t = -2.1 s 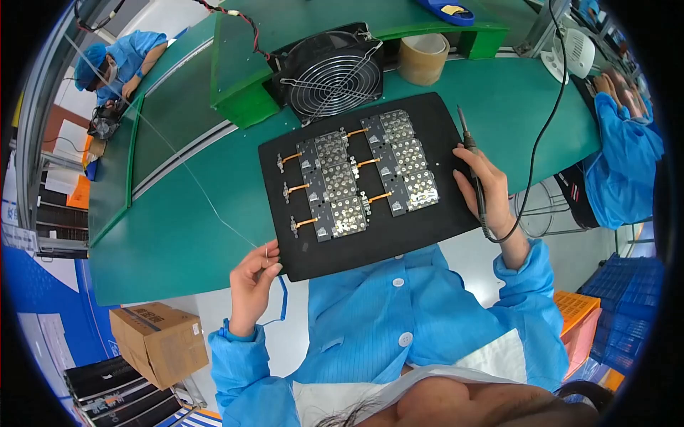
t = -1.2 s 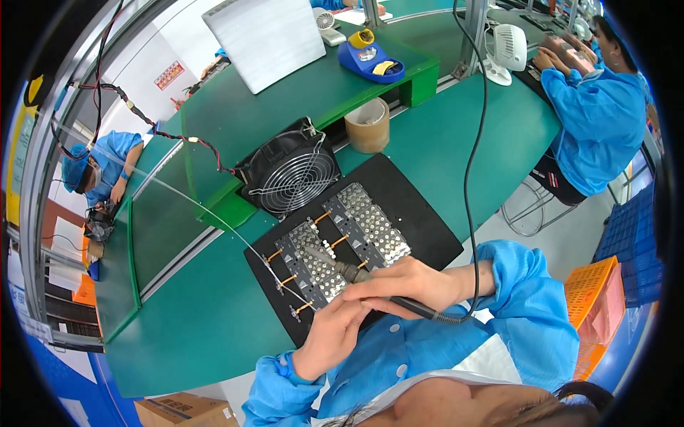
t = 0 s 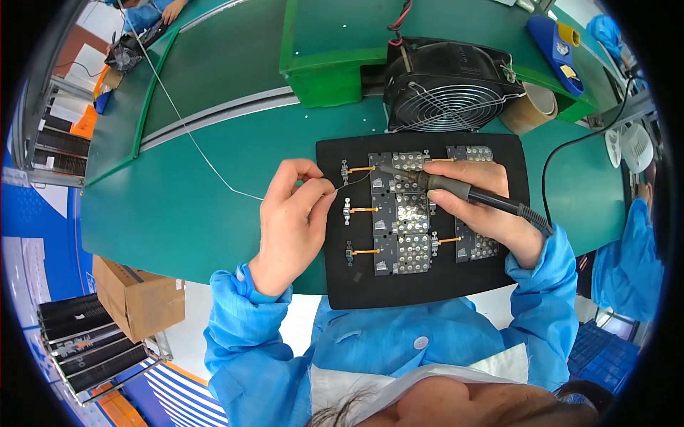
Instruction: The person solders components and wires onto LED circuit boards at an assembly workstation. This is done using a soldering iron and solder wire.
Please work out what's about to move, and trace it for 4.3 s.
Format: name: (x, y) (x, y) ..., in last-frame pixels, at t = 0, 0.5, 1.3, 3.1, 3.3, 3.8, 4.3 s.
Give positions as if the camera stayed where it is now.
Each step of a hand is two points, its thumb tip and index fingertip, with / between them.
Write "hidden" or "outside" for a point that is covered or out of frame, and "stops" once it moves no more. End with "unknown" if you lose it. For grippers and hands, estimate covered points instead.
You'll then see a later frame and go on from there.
soldering iron: (462, 190) (456, 190) (457, 189) (460, 185) (460, 184) (497, 196) (574, 166)
solder wire: (232, 190) (237, 186) (264, 181) (270, 169) (270, 169) (263, 174) (243, 203)
left hand: (326, 196)/(326, 192) (332, 194)/(333, 188) (356, 177)/(355, 166) (364, 173)/(361, 166) (364, 173)/(361, 166) (355, 172)/(352, 161) (319, 209)/(317, 207)
right hand: (430, 199)/(429, 168) (430, 200)/(426, 172) (433, 199)/(429, 169) (434, 198)/(432, 167) (435, 198)/(433, 169) (474, 208)/(471, 179) (562, 155)/(571, 137)

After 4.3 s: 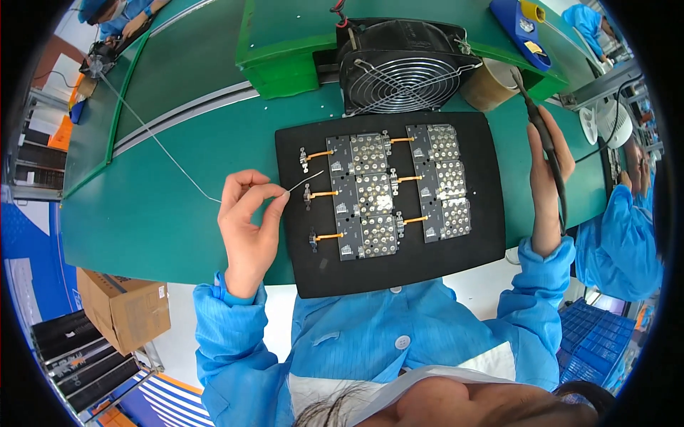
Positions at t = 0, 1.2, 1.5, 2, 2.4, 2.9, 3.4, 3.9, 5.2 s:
soldering iron: (545, 139) (426, 210) (427, 208) (429, 208) (430, 204) (430, 201) (429, 202) (476, 195) (430, 250)
solder wire: (206, 195) (230, 199) (233, 200) (244, 195) (243, 194) (243, 193) (243, 194) (241, 197) (235, 233)
left hand: (281, 197)/(279, 195) (312, 206)/(313, 201) (321, 197)/(318, 188) (330, 192)/(328, 187) (329, 191)/(327, 186) (329, 191)/(327, 186) (329, 191)/(327, 186) (313, 191)/(308, 185) (309, 251)/(311, 247)
right hand: (531, 129)/(539, 110) (399, 219)/(395, 191) (401, 219)/(396, 191) (401, 219)/(397, 191) (401, 216)/(398, 186) (401, 214)/(398, 183) (401, 214)/(397, 185) (454, 201)/(451, 171) (403, 257)/(400, 232)

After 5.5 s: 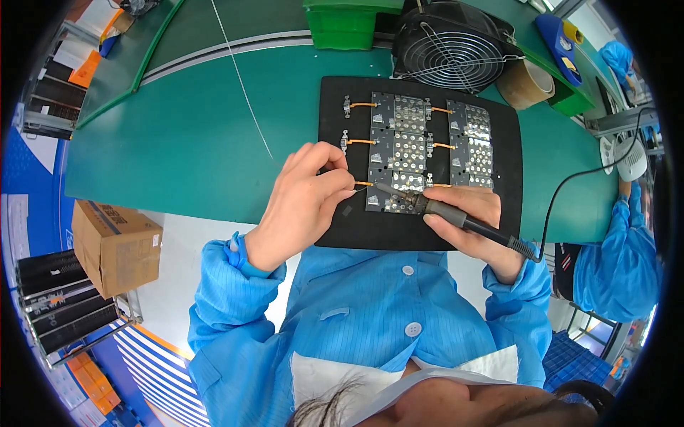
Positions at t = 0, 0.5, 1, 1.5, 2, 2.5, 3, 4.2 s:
soldering iron: (454, 216) (455, 213) (457, 210) (457, 210) (457, 212) (536, 194) (556, 152) (518, 146)
solder wire: (271, 157) (279, 146) (281, 154) (283, 155) (280, 156) (258, 128) (352, 83) (335, 66)
left hand: (342, 192)/(344, 188) (357, 186)/(359, 176) (359, 184)/(358, 177) (360, 184)/(359, 177) (358, 186)/(357, 181) (339, 165)/(342, 155) (425, 164)/(430, 159) (407, 122)/(414, 113)
right hand: (426, 219)/(428, 193) (430, 220)/(430, 192) (431, 218)/(431, 189) (432, 219)/(432, 188) (432, 222)/(432, 192) (516, 191)/(521, 166) (539, 139)/(545, 119) (496, 144)/(496, 125)

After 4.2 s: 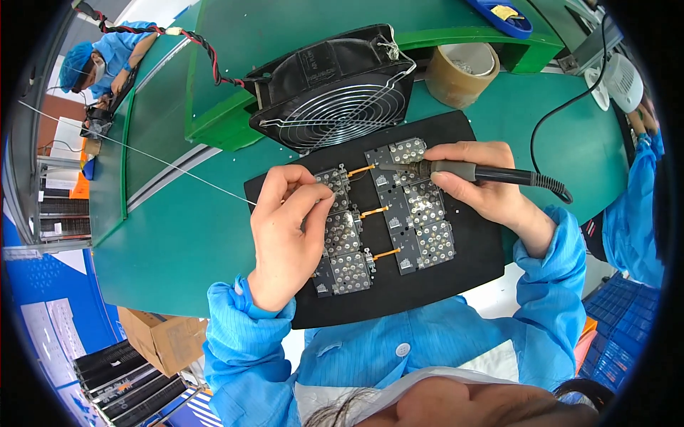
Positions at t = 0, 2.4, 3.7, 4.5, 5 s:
solder wire: (230, 193) (238, 189) (268, 171) stops
left hand: (326, 203)/(325, 195) (331, 196)/(332, 189) (361, 174)/(358, 166) stops

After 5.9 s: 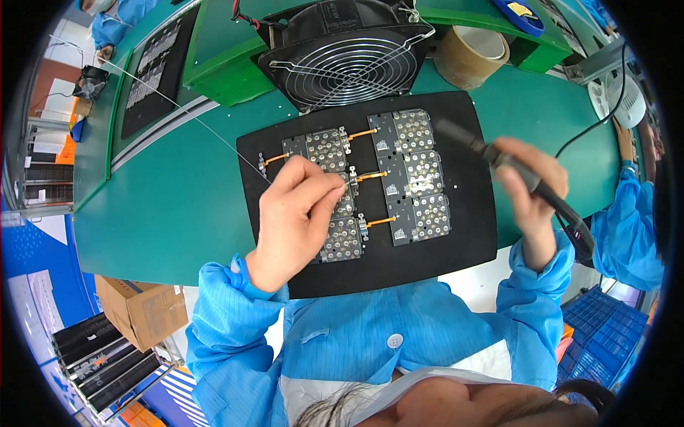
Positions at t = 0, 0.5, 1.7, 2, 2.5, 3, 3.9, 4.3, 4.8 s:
soldering iron: (519, 173) (476, 197) (477, 198) (476, 195) (478, 194) (479, 196) (527, 124) (454, 227) (457, 238)
solder wire: (243, 158) (259, 166) (273, 156) (274, 156) (274, 156) (270, 156) (263, 157) (288, 192) (284, 223)
left hand: (337, 189)/(341, 183) (353, 194)/(354, 187) (371, 178)/(369, 173) stops
right hand: (495, 171)/(500, 144) (447, 201)/(449, 177) (451, 201)/(450, 173) (450, 198)/(449, 171) (450, 198)/(449, 172) (449, 200)/(450, 175) (506, 116)/(514, 87) (427, 236)/(420, 198) (434, 245)/(427, 218)

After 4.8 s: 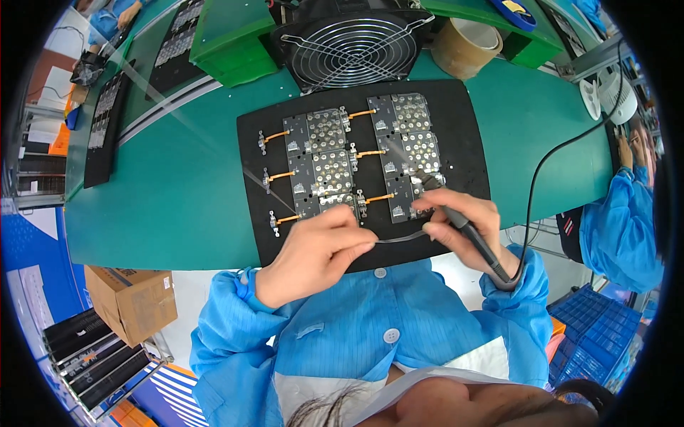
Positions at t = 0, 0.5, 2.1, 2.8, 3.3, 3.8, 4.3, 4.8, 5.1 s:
soldering iron: (453, 216) (487, 215) (481, 215) (483, 215) (483, 214) (485, 215) (553, 159) (527, 122) (502, 172)
solder wire: (280, 201) (251, 187) (276, 170) (275, 172) (276, 172) (277, 172) (270, 172) (185, 210) (203, 263)
left hand: (366, 248)/(370, 240) (342, 223)/(345, 217) (377, 202)/(378, 191) (379, 200)/(378, 196) (379, 200)/(378, 197) (379, 200)/(379, 197) (371, 200)/(374, 195) (261, 223)/(254, 227) (257, 253)/(263, 254)
right hand: (430, 224)/(423, 195) (458, 220)/(461, 191) (455, 218)/(454, 196) (455, 219)/(456, 197) (455, 218)/(456, 195) (457, 219)/(457, 196) (531, 149)/(533, 125) (510, 117)/(512, 95) (491, 164)/(493, 144)

